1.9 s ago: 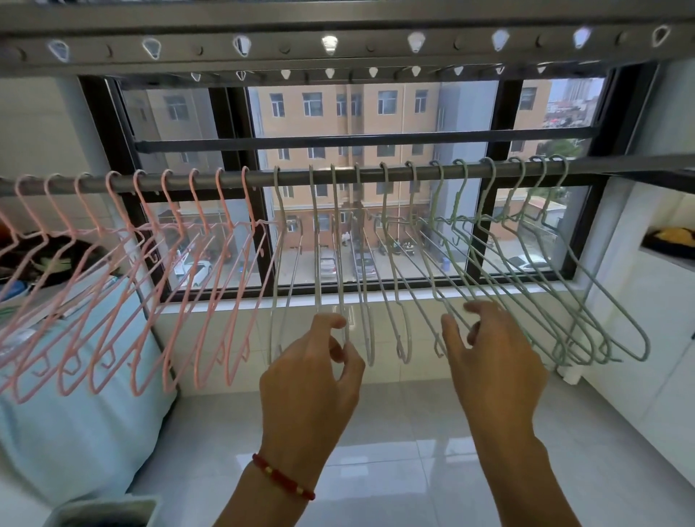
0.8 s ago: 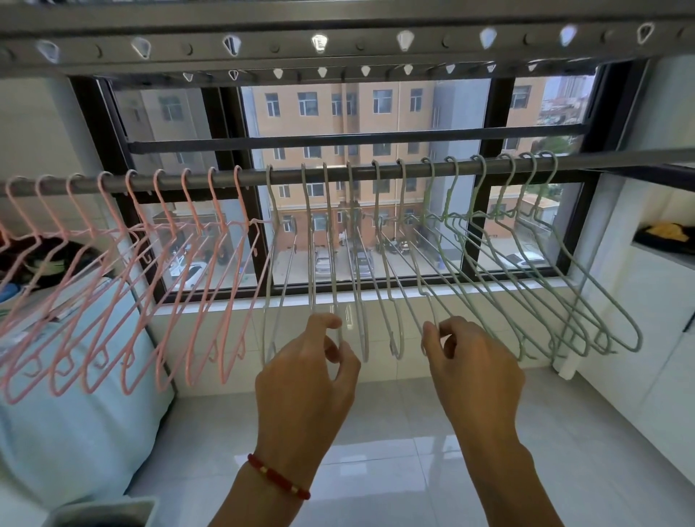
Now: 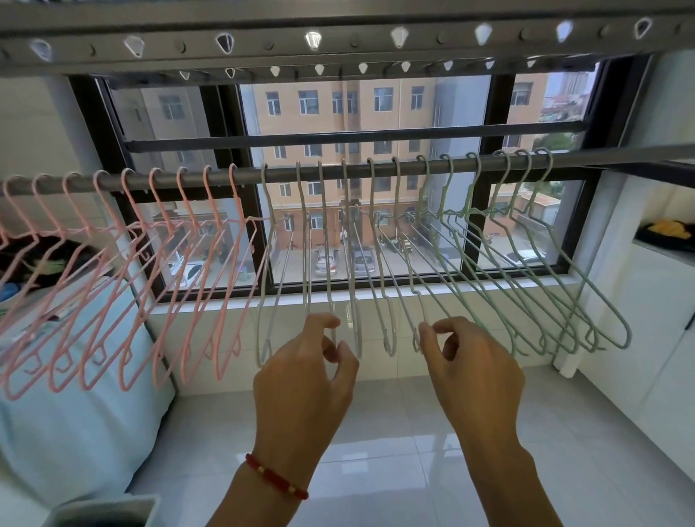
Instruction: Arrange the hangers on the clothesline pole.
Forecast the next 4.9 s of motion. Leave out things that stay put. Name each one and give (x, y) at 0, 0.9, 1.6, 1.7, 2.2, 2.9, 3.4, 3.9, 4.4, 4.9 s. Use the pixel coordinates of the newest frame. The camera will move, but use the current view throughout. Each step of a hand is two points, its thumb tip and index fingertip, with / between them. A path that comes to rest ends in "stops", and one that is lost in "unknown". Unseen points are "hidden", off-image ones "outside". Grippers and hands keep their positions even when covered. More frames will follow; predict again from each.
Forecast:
left hand: (350, 344)/(341, 323) (365, 345)/(353, 325) (366, 345)/(354, 323) (368, 344)/(358, 322) (382, 339)/(372, 319) (390, 337)/(379, 317) (429, 327)/(426, 309) (501, 323)/(489, 307) (510, 326)/(494, 311) (509, 334)/(489, 318)
right hand: (427, 322)/(437, 324) (463, 329)/(467, 338) (457, 328)/(468, 336) (470, 321)/(477, 328) (499, 334)/(507, 349) (496, 336)/(503, 347) (531, 320)/(543, 312) (536, 330)/(544, 334) (534, 331)/(533, 336) (526, 336)/(528, 340)

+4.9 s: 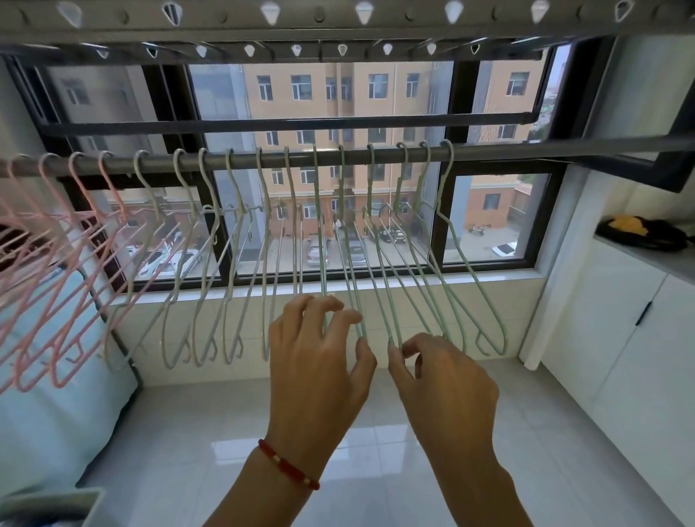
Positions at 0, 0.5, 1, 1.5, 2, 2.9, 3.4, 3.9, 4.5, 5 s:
left hand: (363, 339)/(353, 321) (360, 337)/(352, 320) (362, 336)/(354, 321) (366, 338)/(358, 322) (366, 334)/(357, 319) (367, 337)/(359, 321) (370, 340)/(361, 325) (372, 341)/(365, 323) (374, 339)/(365, 321) (377, 334)/(368, 317)
right hand: (390, 340)/(400, 343) (420, 329)/(423, 331) (429, 327)/(439, 327) (440, 332)/(445, 341) (438, 331)/(442, 337) (465, 328)/(475, 326) (469, 338)/(473, 344) (470, 340)/(474, 345) (467, 338)/(471, 342) (488, 330)/(491, 331)

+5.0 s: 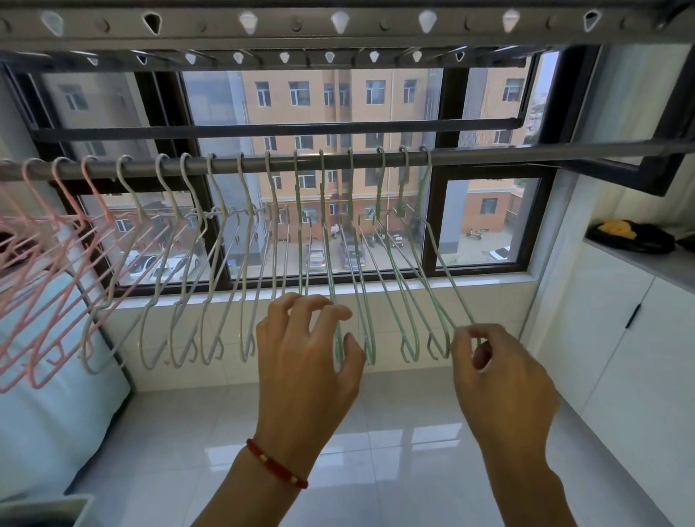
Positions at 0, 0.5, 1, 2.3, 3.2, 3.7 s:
right hand: (461, 331)/(465, 332) (473, 334)/(479, 344) (470, 337)/(476, 347) (456, 341)/(464, 349) (457, 339)/(462, 343) (472, 330)/(477, 328)

